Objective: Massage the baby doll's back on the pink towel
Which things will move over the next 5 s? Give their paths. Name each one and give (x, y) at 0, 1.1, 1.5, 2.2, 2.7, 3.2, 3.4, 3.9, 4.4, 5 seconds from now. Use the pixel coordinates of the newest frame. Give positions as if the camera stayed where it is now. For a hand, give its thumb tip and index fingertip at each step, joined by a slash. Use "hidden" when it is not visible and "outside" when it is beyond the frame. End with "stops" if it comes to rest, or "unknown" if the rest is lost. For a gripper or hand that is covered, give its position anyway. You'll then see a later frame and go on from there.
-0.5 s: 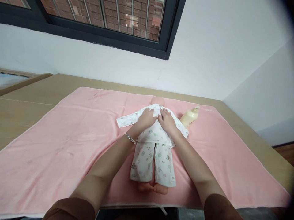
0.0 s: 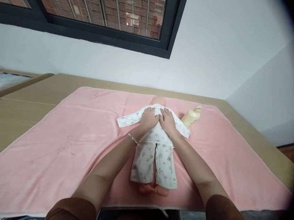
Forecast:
left hand: (156, 115)/(155, 110) (156, 115)/(155, 108) (155, 114)/(155, 109) (155, 112)/(155, 108) (156, 112)/(156, 109) (164, 117)/(163, 113) (178, 121)/(179, 118) (184, 102)/(190, 106) (178, 106)/(185, 110) (163, 104)/(177, 105)
right hand: (160, 115)/(160, 109) (160, 115)/(160, 109) (161, 115)/(160, 106) (158, 117)/(158, 109) (158, 116)/(157, 110) (174, 114)/(173, 105) (199, 108)/(198, 100) (196, 112)/(192, 101) (194, 109)/(190, 107) (172, 109)/(177, 92)

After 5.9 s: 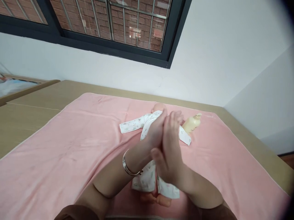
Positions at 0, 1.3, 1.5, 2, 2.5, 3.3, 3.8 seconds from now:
left hand: (166, 107)/(181, 109) (196, 134)/(205, 126) (186, 121)/(196, 118) (145, 98)/(159, 91) (153, 106)/(157, 110) (150, 112)/(154, 112) (154, 114)/(157, 115)
right hand: (149, 150)/(170, 118) (217, 120)/(236, 103) (203, 122)/(217, 100) (150, 153)/(159, 119) (160, 118)/(159, 113) (156, 125)/(153, 118) (157, 122)/(159, 115)

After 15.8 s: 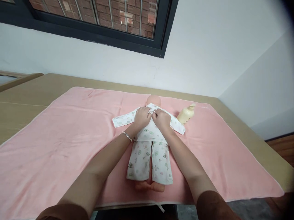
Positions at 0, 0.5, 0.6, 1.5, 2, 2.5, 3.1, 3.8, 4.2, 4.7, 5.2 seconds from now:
left hand: (148, 113)/(151, 109) (150, 113)/(150, 108) (150, 112)/(150, 107) (149, 110)/(148, 104) (149, 110)/(149, 105) (149, 110)/(149, 106) (181, 103)/(186, 107) (177, 109)/(182, 112) (166, 112)/(174, 115) (149, 97)/(165, 98) (162, 104)/(179, 106)
right hand: (154, 112)/(153, 112) (155, 112)/(155, 107) (155, 112)/(156, 106) (153, 112)/(154, 105) (153, 112)/(154, 106) (156, 122)/(152, 115) (199, 114)/(194, 102) (191, 112)/(186, 106) (190, 111)/(185, 110) (144, 125)/(142, 105) (152, 119)/(162, 94)

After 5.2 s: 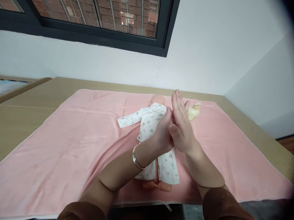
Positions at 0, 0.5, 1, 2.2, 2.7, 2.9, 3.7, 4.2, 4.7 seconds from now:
left hand: (168, 104)/(185, 105) (136, 89)/(163, 85) (152, 99)/(162, 95) (174, 107)/(187, 101) (155, 105)/(172, 103) (152, 100)/(167, 101) (145, 96)/(153, 95) (152, 104)/(155, 108) (150, 106)/(154, 109)
right hand: (158, 119)/(168, 94) (148, 136)/(146, 110) (138, 150)/(145, 112) (168, 126)/(173, 99) (146, 151)/(158, 108) (140, 145)/(149, 111) (150, 122)/(145, 115) (157, 113)/(156, 107) (158, 112)/(157, 107)

